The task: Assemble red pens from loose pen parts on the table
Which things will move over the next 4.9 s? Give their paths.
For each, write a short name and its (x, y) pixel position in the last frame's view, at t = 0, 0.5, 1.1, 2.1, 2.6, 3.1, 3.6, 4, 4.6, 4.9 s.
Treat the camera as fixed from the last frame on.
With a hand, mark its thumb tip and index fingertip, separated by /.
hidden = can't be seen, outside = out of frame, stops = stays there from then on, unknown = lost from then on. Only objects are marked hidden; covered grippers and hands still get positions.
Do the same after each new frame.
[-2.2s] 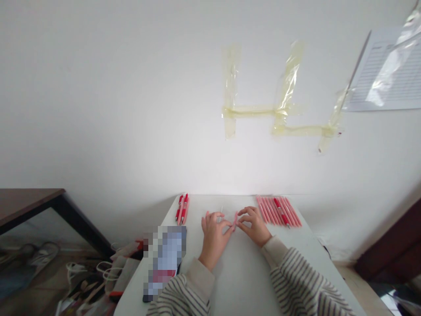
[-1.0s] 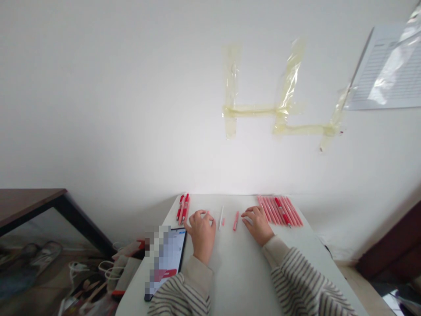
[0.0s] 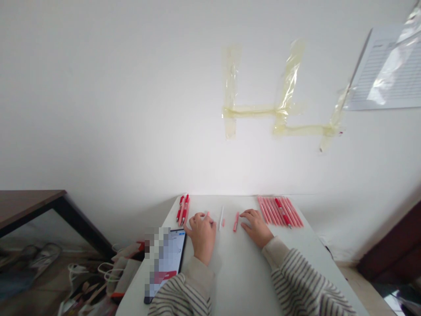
white ink refill: (220, 218) (220, 218) (220, 218) (218, 219) (219, 220) (227, 213) (229, 220) stops
left hand: (212, 223)/(213, 222) (212, 227)/(212, 222) (212, 234)/(213, 228) (212, 222)/(211, 217) (210, 223)/(211, 219) (210, 225)/(212, 225) (213, 224)/(216, 224) stops
right hand: (243, 223)/(239, 217) (244, 224)/(240, 215) (242, 218)/(238, 212) (223, 212)/(218, 214) (224, 211)/(222, 214) (238, 206)/(235, 208) (241, 217)/(238, 217) stops

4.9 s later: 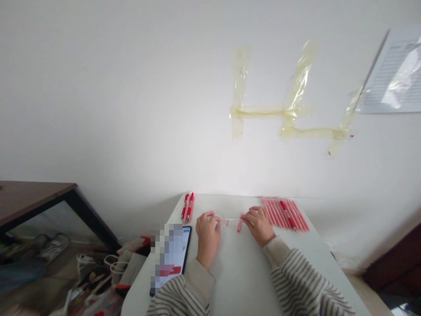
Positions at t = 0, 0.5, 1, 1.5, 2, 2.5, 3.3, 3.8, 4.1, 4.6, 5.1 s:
pink front pen barrel: (212, 213) (212, 213) (212, 213) (212, 213) (212, 213) (218, 218) (220, 218) (221, 219) (224, 222) stops
white ink refill: (234, 219) (233, 219) (233, 221) (234, 221) (239, 215) (241, 213) (239, 214) (237, 218) (234, 221) (237, 217) (237, 218)
left hand: (218, 224)/(220, 222) (218, 224)/(220, 222) (221, 223)/(224, 222) (222, 224)/(224, 220) (209, 221)/(208, 218) (213, 221)/(215, 218) (214, 221)/(217, 218) (216, 221)/(219, 218) (223, 222)/(225, 220) stops

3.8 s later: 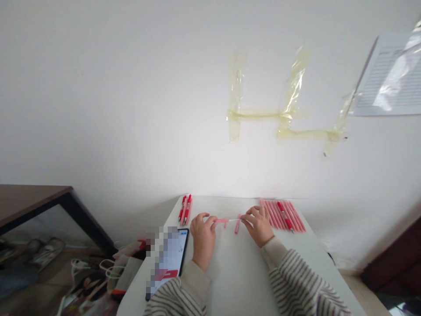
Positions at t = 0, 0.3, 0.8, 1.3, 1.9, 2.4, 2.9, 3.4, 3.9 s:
white ink refill: (235, 219) (232, 223) (234, 219) (235, 220) (231, 214) (219, 213) stops
left hand: (214, 224)/(217, 220) (221, 224)/(223, 222) (219, 223)/(220, 222) (218, 224)/(220, 222) (213, 222)/(216, 220) (207, 225)/(209, 222) (209, 226)/(208, 225) (209, 227)/(209, 224) (221, 225)/(221, 223)

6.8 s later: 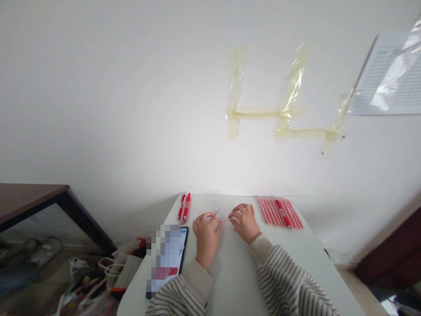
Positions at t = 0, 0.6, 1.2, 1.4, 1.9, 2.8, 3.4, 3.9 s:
right hand: (230, 219)/(228, 218) (228, 221)/(226, 221) (228, 220)/(227, 221) (228, 220)/(227, 220) (229, 219)/(227, 220) (244, 219)/(234, 216) (241, 219)/(237, 218) (242, 216)/(238, 213)

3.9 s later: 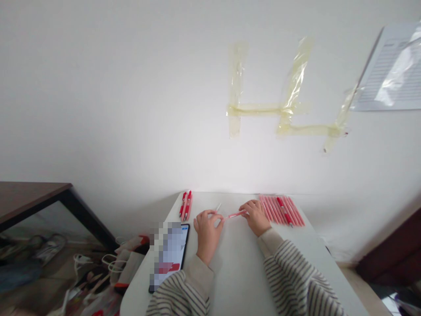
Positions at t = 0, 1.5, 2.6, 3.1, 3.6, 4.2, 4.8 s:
pink rear pen barrel with clip: (237, 214) (232, 216) (238, 205) (240, 206) stops
left hand: (222, 221)/(223, 219) (223, 220)/(222, 218) (214, 221)/(214, 216) stops

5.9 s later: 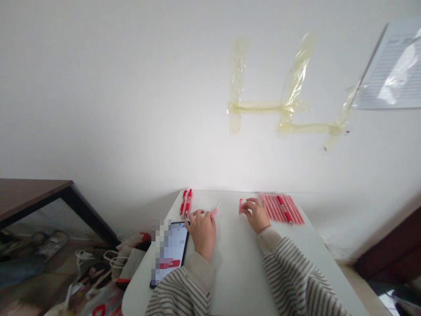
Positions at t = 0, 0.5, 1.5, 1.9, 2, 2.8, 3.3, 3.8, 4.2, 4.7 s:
white ink refill: (218, 205) (218, 205) (220, 206) (221, 206) (223, 206) (226, 207) (226, 211) hidden hidden hidden
pink rear pen barrel with clip: (241, 206) (240, 208) (241, 207) (240, 202) (241, 202) (240, 205) (236, 209) stops

